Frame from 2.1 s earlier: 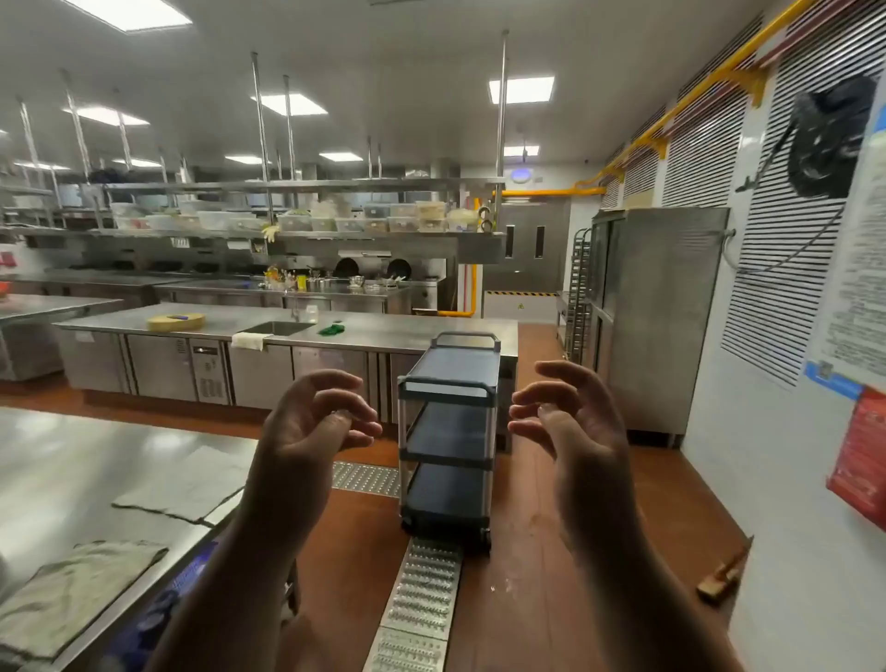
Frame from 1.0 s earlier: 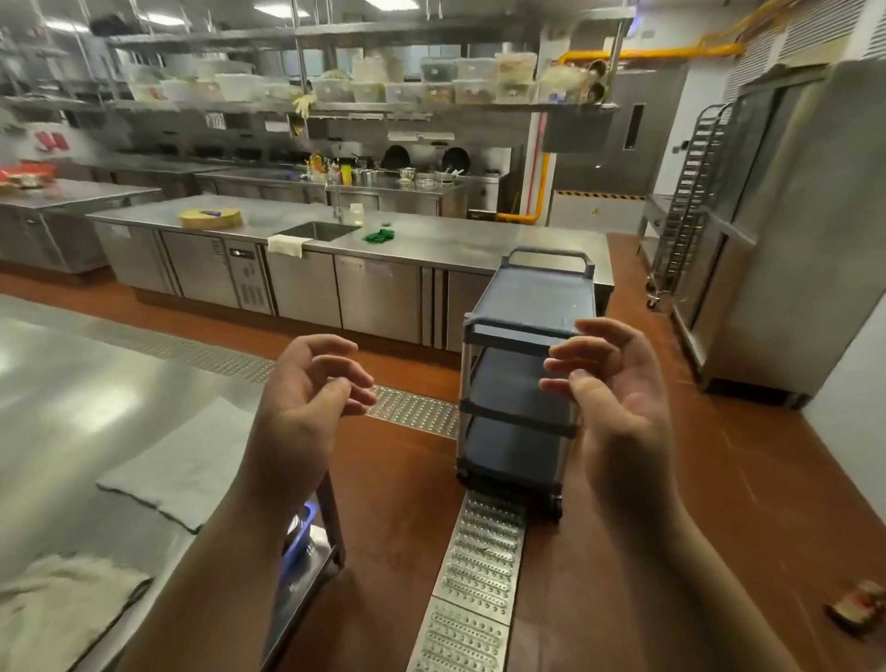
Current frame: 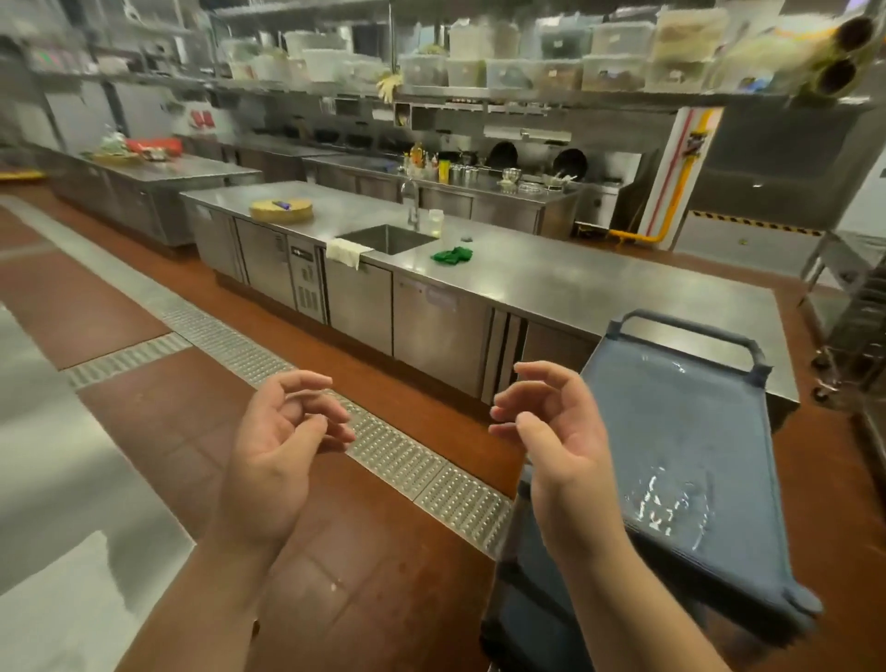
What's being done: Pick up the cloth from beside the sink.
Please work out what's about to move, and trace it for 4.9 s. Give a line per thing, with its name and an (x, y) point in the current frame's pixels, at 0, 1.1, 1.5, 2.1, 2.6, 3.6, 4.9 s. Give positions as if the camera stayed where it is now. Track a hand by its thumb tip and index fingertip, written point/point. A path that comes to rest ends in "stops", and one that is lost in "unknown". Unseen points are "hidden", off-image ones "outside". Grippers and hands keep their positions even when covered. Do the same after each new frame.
cream cloth: (346, 252) (346, 252) (346, 252) (346, 252) (346, 252) (350, 251) (384, 227)
left hand: (316, 416)/(330, 385) (325, 209)/(331, 197) (316, 211)/(321, 200) (308, 193)/(312, 187) (324, 201)/(328, 197) (336, 235)/(338, 237) (382, 207)/(383, 210)
right hand: (520, 419)/(511, 377) (397, 212)/(392, 198) (373, 205)/(369, 194) (353, 200)/(349, 191) (364, 214)/(361, 207) (363, 246)/(366, 246) (382, 227)/(394, 223)

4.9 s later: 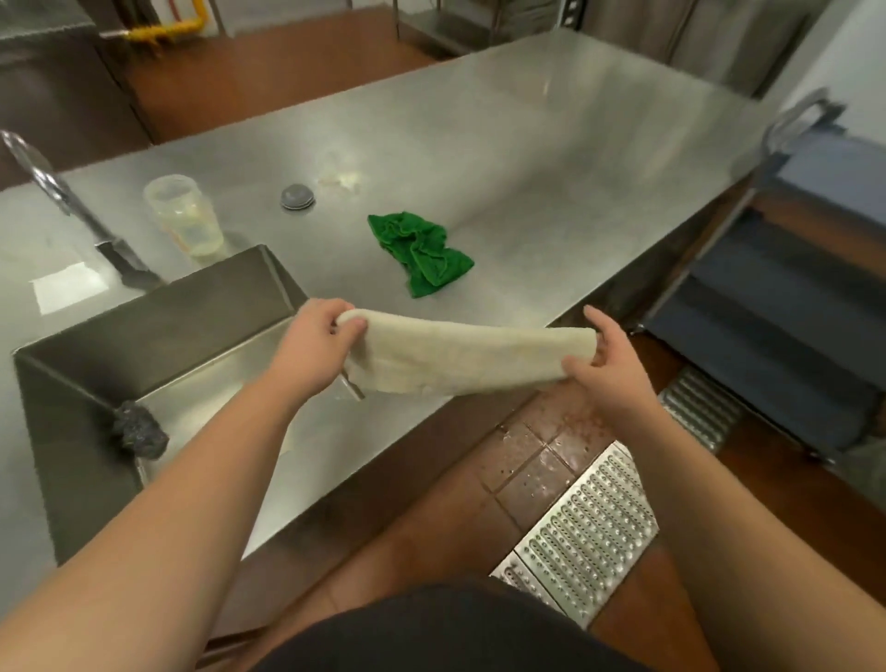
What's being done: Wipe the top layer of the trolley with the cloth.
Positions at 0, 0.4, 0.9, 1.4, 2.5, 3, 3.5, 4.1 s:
cream cloth: (464, 356) (697, 380) (845, 401) outside outside outside outside outside
left hand: (362, 315)/(363, 321) (629, 296)/(618, 309) outside/(880, 364) outside outside outside outside outside
right hand: (565, 362)/(576, 313) (846, 376)/(832, 379) outside/(880, 365) outside outside outside outside outside

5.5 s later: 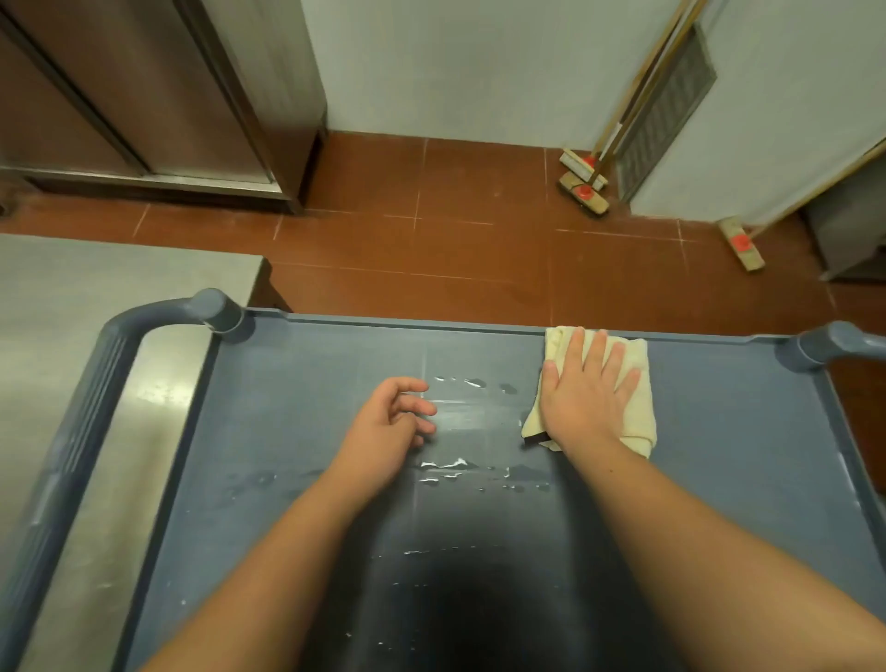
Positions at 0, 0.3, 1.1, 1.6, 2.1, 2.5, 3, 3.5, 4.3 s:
cream cloth: (592, 391) (534, 383) (294, 395) (291, 415) (384, 415) (499, 418) (700, 441) outside outside
left hand: (402, 423)/(425, 391) (320, 426)/(337, 394) (182, 485)/(191, 447) (173, 508)/(181, 470) (292, 490)/(304, 455) (430, 471)/(454, 439) (634, 474)/(668, 448) (767, 484)/(804, 464) (755, 483)/(789, 464)
right hand: (553, 361)/(583, 332) (493, 355)/(529, 326) (235, 398)/(260, 350) (255, 442)/(267, 388) (373, 449)/(389, 391) (506, 448)/(515, 396) (714, 475)/(727, 418) outside outside/(874, 438)

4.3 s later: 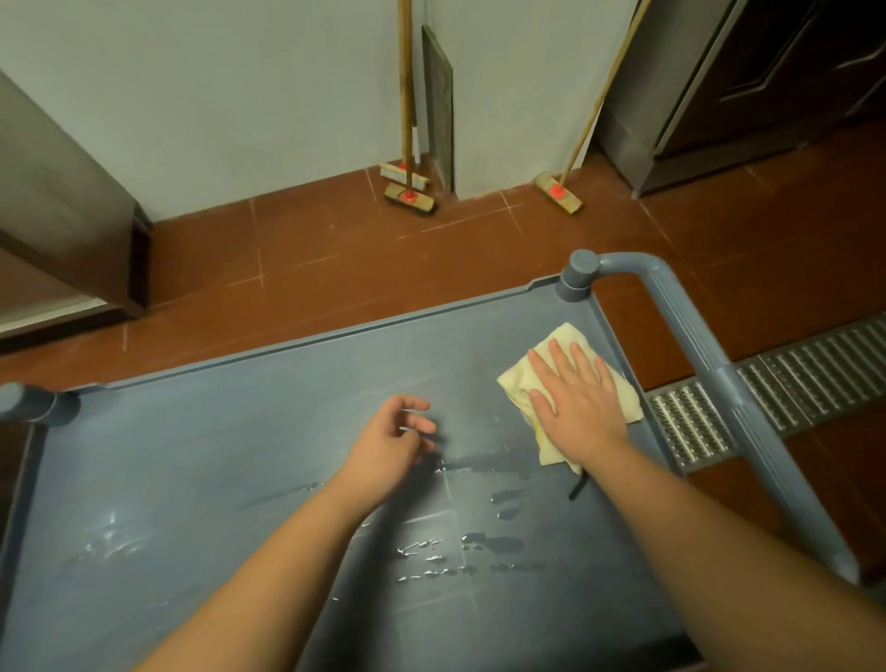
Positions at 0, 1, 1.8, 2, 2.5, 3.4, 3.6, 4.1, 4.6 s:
cream cloth: (568, 395) (401, 419) (151, 492) (106, 509) outside (420, 448) (502, 442) (516, 442) (419, 472)
left hand: (405, 439)/(426, 411) (180, 505)/(191, 472) outside outside outside (314, 459)/(332, 433) (404, 452)/(428, 423) (354, 472)/(374, 441) (229, 510)/(249, 481)
right hand: (537, 387)/(535, 352) (373, 416)/(382, 379) (112, 508)/(136, 452) (71, 527)/(88, 470) outside (435, 434)/(422, 393) (513, 428)/(510, 390) (487, 449)/(490, 406) (398, 474)/(398, 442)

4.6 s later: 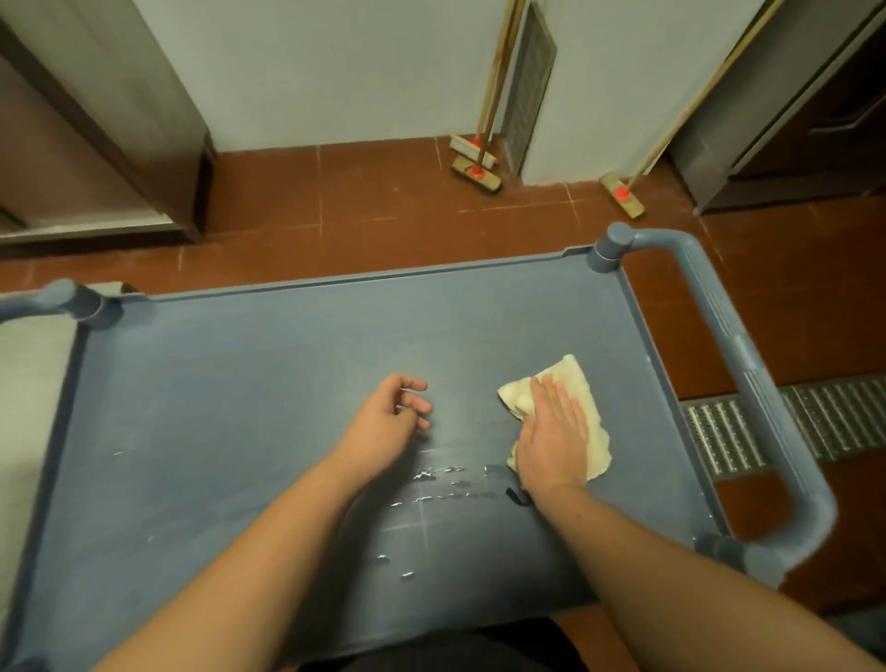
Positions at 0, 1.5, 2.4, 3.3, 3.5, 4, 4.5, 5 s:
cream cloth: (558, 416) (118, 490) (638, 460) (615, 457) (573, 459) (335, 488) (147, 532) (249, 533)
left hand: (401, 415)/(422, 392) (36, 552)/(46, 512) (574, 448)/(607, 425) (490, 461)/(517, 438) (422, 467)/(449, 443) (123, 547)/(141, 515) outside (221, 542)/(217, 474)
right hand: (539, 414)/(535, 387) (131, 467)/(120, 441) (676, 452)/(676, 415) (602, 478)/(605, 426) (559, 480)/(562, 428) (306, 506)/(326, 459) (147, 558)/(134, 529) (274, 526)/(255, 479)

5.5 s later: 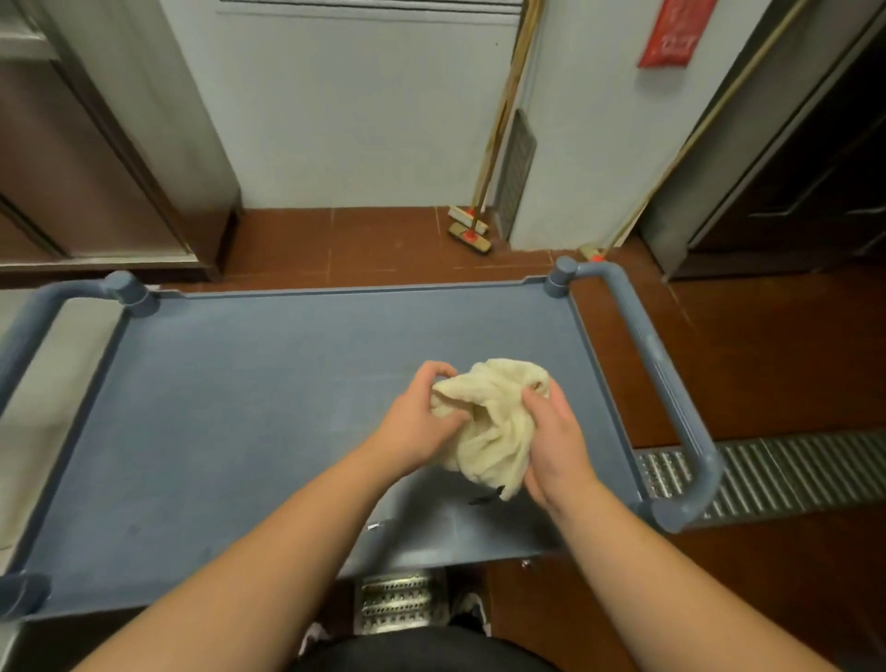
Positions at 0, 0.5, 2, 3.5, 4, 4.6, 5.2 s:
cream cloth: (491, 420) (445, 427) (601, 467) (107, 538) (340, 465) (569, 476) (545, 455)
left hand: (464, 410)/(460, 384) (444, 397)/(474, 407) (587, 489)/(626, 497) (66, 592)/(115, 576) (343, 482)/(341, 486) (551, 452)/(595, 444) (551, 430)/(545, 413)
right hand: (519, 393)/(507, 373) (445, 402)/(460, 361) (619, 566)/(611, 526) (151, 555)/(129, 534) (391, 492)/(369, 462) (567, 509)/(585, 470) (557, 463)/(569, 442)

